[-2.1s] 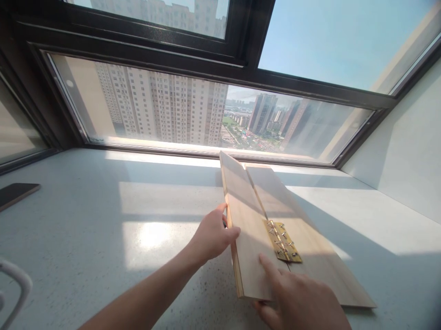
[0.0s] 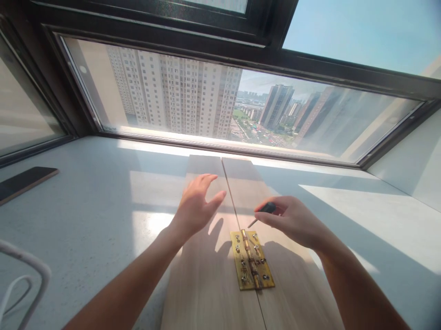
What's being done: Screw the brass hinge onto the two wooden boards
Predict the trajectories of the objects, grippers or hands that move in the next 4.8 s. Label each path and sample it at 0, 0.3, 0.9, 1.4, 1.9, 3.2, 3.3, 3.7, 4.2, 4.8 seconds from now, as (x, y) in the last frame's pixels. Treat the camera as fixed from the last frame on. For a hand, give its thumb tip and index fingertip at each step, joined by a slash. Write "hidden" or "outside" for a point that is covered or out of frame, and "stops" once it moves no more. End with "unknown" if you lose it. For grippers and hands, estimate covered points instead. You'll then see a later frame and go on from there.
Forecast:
black-handled screwdriver: (264, 212) (275, 214) (262, 217) (259, 219) (266, 216) (259, 221) (257, 222) (257, 224) (260, 219) (244, 217)
left hand: (222, 192)/(216, 179) (188, 209)/(184, 194) (184, 186)/(187, 188) (182, 190)/(183, 188) (187, 193)/(188, 193) (192, 197)/(193, 200) (192, 196)/(193, 199) (190, 196)/(192, 198) (193, 198)/(195, 200) (192, 198)/(194, 202)
right hand: (256, 215)/(258, 221) (267, 215)/(269, 223) (253, 220)/(254, 214) (255, 223)/(257, 223) (257, 214)/(273, 228) (260, 211)/(253, 213) (257, 215)/(255, 218) (261, 215)/(260, 217) (262, 197)/(262, 195) (237, 202)/(235, 213)

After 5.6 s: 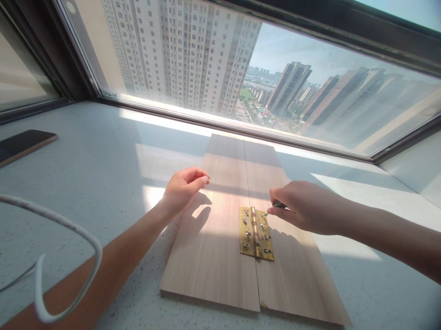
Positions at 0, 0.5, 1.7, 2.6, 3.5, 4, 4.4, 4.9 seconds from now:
right hand: (269, 208)/(283, 213) (279, 214)/(288, 216) (276, 210)/(294, 223) (278, 208)/(286, 217) (283, 212)/(280, 213) (278, 210)/(282, 218) (281, 212)/(278, 214) (283, 208)/(289, 214)

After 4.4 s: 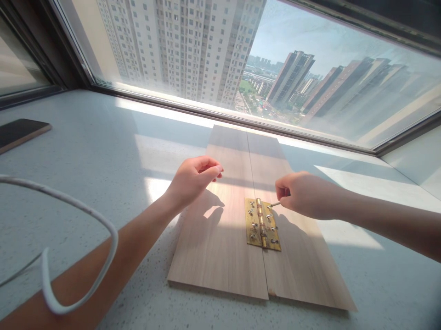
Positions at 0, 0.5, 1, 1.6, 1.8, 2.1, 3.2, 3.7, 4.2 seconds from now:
black-handled screwdriver: (284, 201) (285, 200) (286, 200) (289, 196) (293, 198) (292, 197) stops
left hand: (221, 167)/(222, 175) (223, 168)/(224, 175) (224, 169)/(225, 177) (226, 173)/(225, 180) (226, 173)/(225, 180) (224, 173)/(223, 181) (223, 178)/(221, 185) stops
right hand: (290, 204)/(287, 206) (292, 199)/(297, 206) (282, 204)/(296, 211) (284, 167)/(279, 175) (316, 160)/(307, 187) (310, 162)/(307, 193) (302, 163)/(303, 189) (299, 171)/(298, 169) (295, 167)/(298, 172)

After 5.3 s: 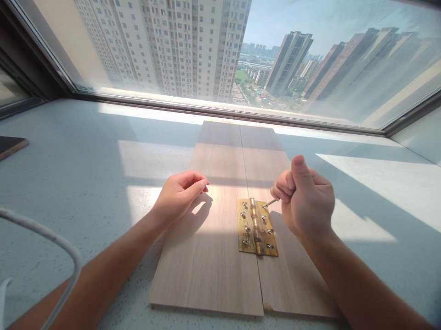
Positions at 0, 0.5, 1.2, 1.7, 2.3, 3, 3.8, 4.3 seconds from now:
black-handled screwdriver: (280, 196) (278, 197) (283, 197) (285, 192) (283, 192) (286, 189) stops
right hand: (292, 156)/(294, 190) (287, 163)/(303, 193) (292, 160)/(302, 194) (288, 165)/(284, 165) (281, 164)/(282, 164) (284, 162)/(282, 161) (292, 162)/(289, 163) (289, 156)/(286, 162)

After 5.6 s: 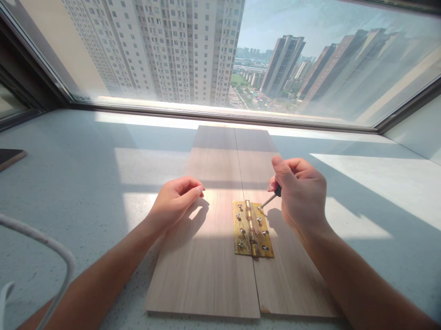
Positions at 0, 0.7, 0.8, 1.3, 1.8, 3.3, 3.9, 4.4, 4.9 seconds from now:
black-handled screwdriver: (276, 192) (276, 194) (277, 193) (275, 200) (279, 196) (282, 196) (283, 199) (276, 198) (281, 201)
right hand: (274, 157)/(280, 174) (281, 157)/(283, 190) (285, 155)/(282, 184) (274, 172)/(298, 199) (281, 153)/(282, 182) (282, 162)/(280, 167) (283, 157)/(291, 185) (269, 167)/(273, 190) (271, 197)/(295, 204)

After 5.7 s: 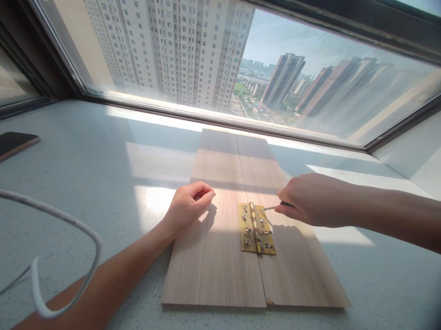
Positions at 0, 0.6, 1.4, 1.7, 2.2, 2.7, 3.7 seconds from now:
right hand: (279, 207)/(306, 214) (277, 199)/(287, 208) (275, 202)/(290, 213) (272, 194)/(293, 213) (290, 203)/(300, 209) (273, 188)/(301, 207) (276, 209)/(295, 211)

